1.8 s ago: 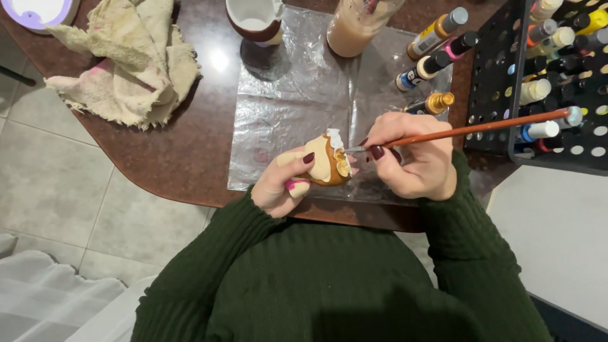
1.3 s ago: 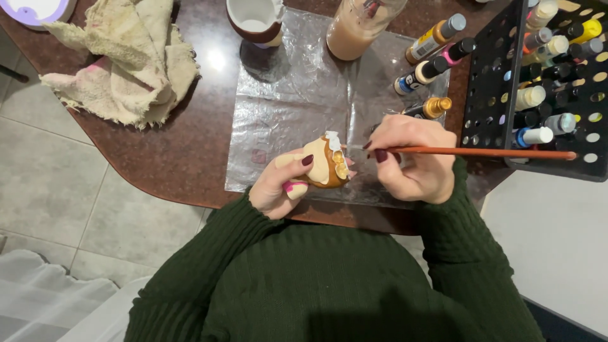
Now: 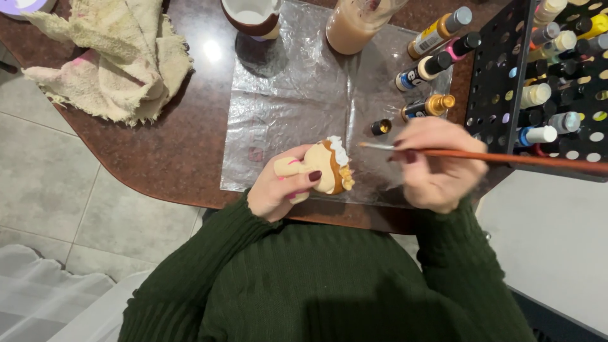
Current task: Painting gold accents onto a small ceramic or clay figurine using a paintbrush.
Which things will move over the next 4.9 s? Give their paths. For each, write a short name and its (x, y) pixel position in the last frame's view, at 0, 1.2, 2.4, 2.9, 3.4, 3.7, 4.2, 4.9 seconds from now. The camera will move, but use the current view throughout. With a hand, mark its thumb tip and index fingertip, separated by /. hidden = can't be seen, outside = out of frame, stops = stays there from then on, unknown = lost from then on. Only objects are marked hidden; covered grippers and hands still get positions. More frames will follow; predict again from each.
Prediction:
small ceramic girl figurine: (318, 168) (325, 175) hidden (326, 181) stops
orange-handled paintbrush: (485, 157) (442, 137) (454, 211) (454, 192) (430, 158) (447, 169) (457, 220) (460, 213)
left hand: (312, 173)/(327, 153) (331, 191)/(336, 154) unknown
right hand: (410, 149)/(405, 140) (406, 133)/(403, 127) (398, 194)/(396, 189) (405, 192)/(400, 187) (401, 169)/(393, 170) (405, 176)/(398, 174) (400, 196)/(403, 186) (400, 195)/(401, 188)

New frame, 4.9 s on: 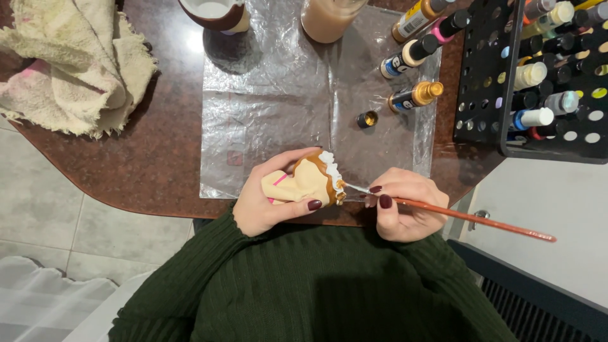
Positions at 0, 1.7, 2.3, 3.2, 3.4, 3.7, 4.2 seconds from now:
small ceramic girl figurine: (306, 181) (307, 182) (306, 181) (287, 171) stops
orange-handled paintbrush: (447, 212) (436, 245) (451, 230) (395, 225) stops
left hand: (316, 205)/(319, 153) (317, 206)/(318, 154) (314, 210)/(316, 155) (302, 195)/(284, 139) stops
right hand: (383, 194)/(385, 186) (376, 208)/(379, 202) (392, 206)/(400, 200) (350, 192)/(351, 186) stops

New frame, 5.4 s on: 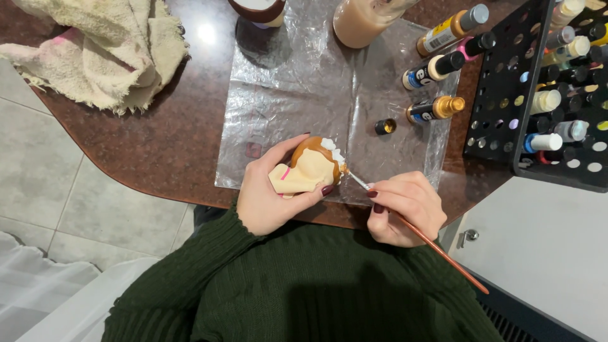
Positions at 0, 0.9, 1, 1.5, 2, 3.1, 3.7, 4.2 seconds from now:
orange-handled paintbrush: (416, 231) (417, 231) (416, 231) (420, 230) (416, 232) (408, 234) (440, 228) (480, 190)
left hand: (324, 192)/(310, 138) (325, 191)/(310, 138) (325, 192)/(310, 138) (324, 190)/(309, 138) (323, 184)/(310, 138) (324, 186)/(310, 138) (319, 184)/(308, 138) (307, 180)/(312, 143)
right hand: (373, 196)/(377, 191) (373, 198)/(377, 192) (374, 197)/(378, 192) (377, 197)/(380, 190) (374, 198)/(376, 191) (366, 197)/(369, 192) (400, 196)/(405, 187) (434, 160)/(435, 152)

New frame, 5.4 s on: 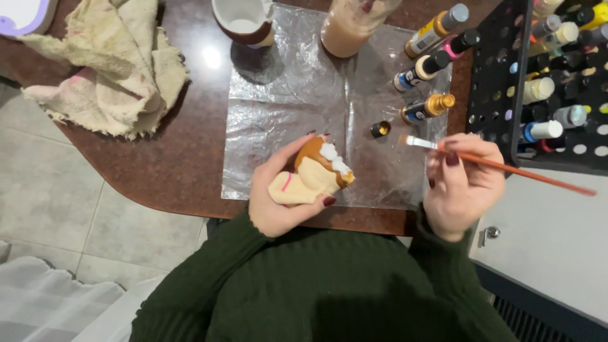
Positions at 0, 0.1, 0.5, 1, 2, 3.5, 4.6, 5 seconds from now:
orange-handled paintbrush: (497, 165) (499, 175) (472, 217) (461, 206) (475, 205) (479, 200) (468, 211) (466, 212)
right hand: (457, 152)/(456, 150) (457, 167)/(461, 161) (392, 188)/(398, 178) (390, 183)/(395, 175) (401, 184)/(408, 173) (401, 183)/(406, 175) (392, 187)/(397, 181) (391, 188)/(395, 182)

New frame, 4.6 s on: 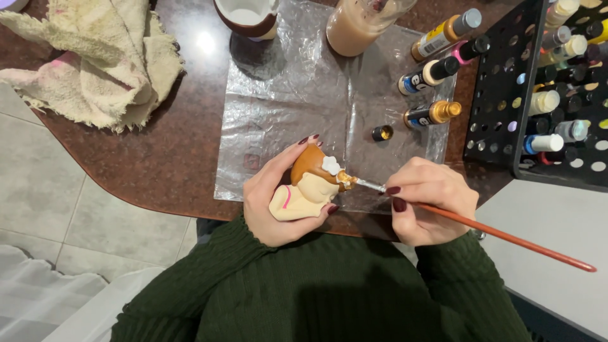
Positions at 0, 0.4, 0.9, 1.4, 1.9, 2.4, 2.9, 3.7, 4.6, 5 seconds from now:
small ceramic girl figurine: (308, 184) (308, 185) (310, 182) (310, 182) (312, 184) (325, 201) stops
orange-handled paintbrush: (470, 223) (468, 224) (487, 220) (450, 153) (455, 150) (466, 266) (454, 259) (462, 260) (471, 253) (473, 250)
left hand: (330, 205)/(304, 141) (331, 205)/(304, 141) (331, 202)/(303, 140) (331, 202)/(303, 140) (333, 205)/(307, 143) (339, 212)/(322, 171) (340, 214)/(323, 173) (341, 215)/(324, 174) (341, 211)/(326, 175) (342, 208)/(325, 171)
right hand: (392, 194)/(398, 189) (391, 196)/(396, 190) (413, 186)/(421, 179) (411, 142)/(410, 136) (415, 141)/(414, 136) (406, 227)/(416, 221) (396, 221)/(402, 215) (403, 222)/(408, 216) stops

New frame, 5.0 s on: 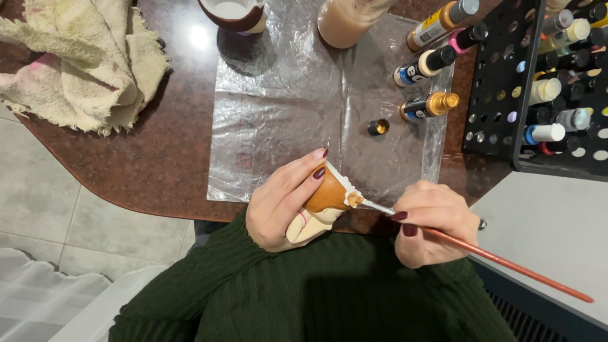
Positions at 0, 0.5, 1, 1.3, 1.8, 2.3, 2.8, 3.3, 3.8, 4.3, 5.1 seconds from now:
small ceramic girl figurine: (320, 199) (320, 197) (319, 198) (321, 200) (316, 219) (308, 180) stops
orange-handled paintbrush: (473, 249) (472, 249) (470, 260) (489, 260) (486, 249) (455, 211) (447, 204) (447, 208) (450, 214) (445, 211) (453, 215)
left hand: (338, 207)/(319, 170) (338, 209)/(318, 169) (337, 208)/(318, 171) (337, 210)/(316, 175) (312, 223)/(304, 208) (321, 182)/(295, 154) (314, 179)/(303, 153) (317, 181)/(303, 153) stops
right hand: (403, 218)/(406, 213) (405, 217)/(408, 212) (399, 218)/(404, 214) (415, 223)/(422, 216) (449, 238)/(459, 220) (399, 190)/(406, 181) (383, 183)/(390, 176) (387, 188)/(393, 179) (382, 192)/(390, 181) (382, 188)/(390, 180) (390, 191)/(399, 181)

